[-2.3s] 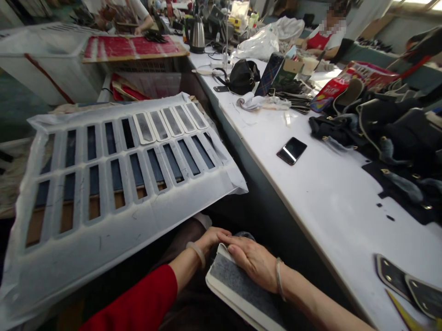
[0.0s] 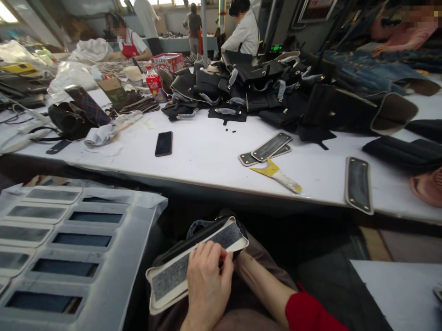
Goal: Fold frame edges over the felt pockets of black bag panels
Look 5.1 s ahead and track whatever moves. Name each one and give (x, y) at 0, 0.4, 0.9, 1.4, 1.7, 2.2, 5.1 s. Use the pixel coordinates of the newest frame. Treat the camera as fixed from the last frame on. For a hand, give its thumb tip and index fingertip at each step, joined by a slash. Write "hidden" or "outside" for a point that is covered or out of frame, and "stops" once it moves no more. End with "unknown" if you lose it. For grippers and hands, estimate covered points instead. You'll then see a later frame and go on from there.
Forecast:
black bag with white-edged grey felt base: (195, 267) (196, 266) (208, 255) (198, 260) (193, 266) (191, 263) (206, 259)
yellow notched scraper: (278, 175) (278, 175) (278, 175) (278, 175) (278, 175) (278, 175) (258, 244)
left hand: (225, 252)/(227, 264) (225, 250)/(226, 262) (231, 254)/(223, 258) (223, 261)/(219, 266) (204, 269)/(210, 276) (185, 289)/(190, 294) (256, 206)/(254, 236)

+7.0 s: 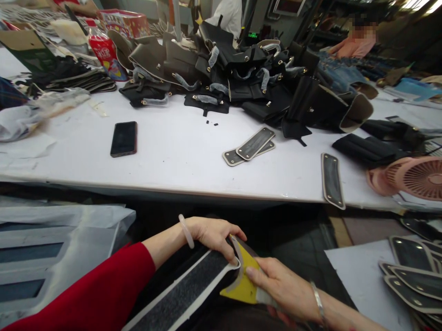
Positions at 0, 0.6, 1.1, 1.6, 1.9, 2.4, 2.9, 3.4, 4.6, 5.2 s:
black bag with white-edged grey felt base: (188, 294) (190, 284) (189, 282) (166, 309) (175, 310) (182, 293) (193, 286) (187, 297) (199, 291) (186, 310)
yellow notched scraper: (249, 283) (240, 279) (233, 275) (219, 279) (269, 284) (235, 239) (212, 224) (261, 247) (235, 236) (238, 258)
left hand: (237, 274)/(247, 243) (229, 269)/(246, 237) (228, 273)/(250, 224) (210, 237)/(220, 231) (214, 246)/(221, 234) (215, 244)/(221, 254) (218, 243)/(222, 254) (216, 242)/(217, 235) (216, 241)/(222, 237) (215, 239)/(222, 241)
right hand: (244, 268)/(244, 283) (232, 264)/(235, 283) (226, 262)/(231, 281) (220, 264)/(210, 295) (252, 282)/(247, 299) (231, 233)/(211, 245) (202, 235)/(207, 244) (256, 255)/(266, 264) (216, 227)/(229, 222) (224, 243)/(237, 242)

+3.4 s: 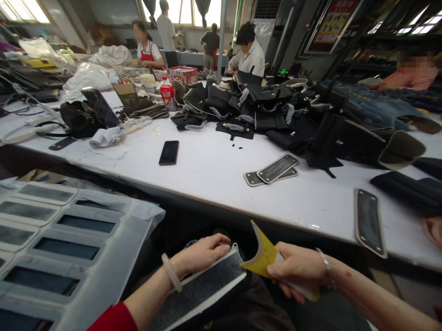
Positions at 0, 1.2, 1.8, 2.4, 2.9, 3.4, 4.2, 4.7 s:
black bag with white-edged grey felt base: (202, 290) (213, 285) (201, 298) (198, 295) (178, 306) (168, 315) (162, 307) (166, 304)
yellow notched scraper: (273, 264) (249, 249) (250, 271) (243, 258) (209, 261) (154, 278) (135, 287) (148, 281)
left hand: (231, 248)/(232, 245) (232, 246)/(237, 246) (231, 243)/(236, 250) (223, 255)/(220, 255) (122, 327)/(143, 294) (120, 324)/(141, 298) (124, 319)/(126, 298) (130, 317)/(132, 292)
right hand: (267, 268)/(277, 284) (233, 236)/(244, 236) (238, 252)/(250, 257) (235, 241)/(244, 244) (197, 249)/(211, 249) (134, 275)/(156, 264) (106, 311)/(130, 280) (118, 306)/(141, 277)

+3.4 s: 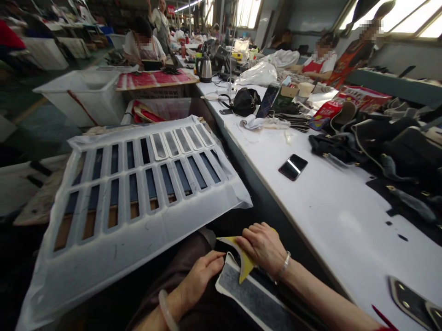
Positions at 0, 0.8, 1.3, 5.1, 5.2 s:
black bag with white-edged grey felt base: (256, 302) (246, 285) (252, 289) (287, 313) (289, 313)
yellow notched scraper: (244, 255) (236, 246) (244, 253) (226, 309) (229, 309)
left hand: (224, 258)/(233, 256) (224, 257)/(219, 241) (227, 260)/(228, 244) (250, 245)/(255, 262) (252, 246)/(256, 261)
right hand: (237, 236)/(246, 244) (220, 239)/(232, 236) (225, 245)/(236, 241) (220, 286)/(197, 315) (219, 284)/(200, 321)

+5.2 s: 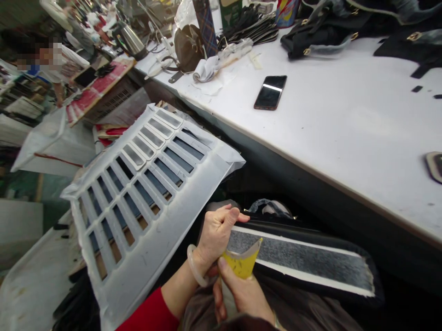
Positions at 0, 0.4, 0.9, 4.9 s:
black bag with white-edged grey felt base: (294, 257) (296, 250) (287, 242) (278, 229)
yellow notched scraper: (239, 272) (268, 299) (404, 167) (423, 173)
left hand: (236, 208)/(249, 219) (204, 217)/(226, 211) (216, 244)/(219, 222) (216, 285)/(215, 277)
right hand: (219, 257)/(216, 293) (249, 287)/(240, 297) (386, 164)/(391, 149) outside/(379, 310)

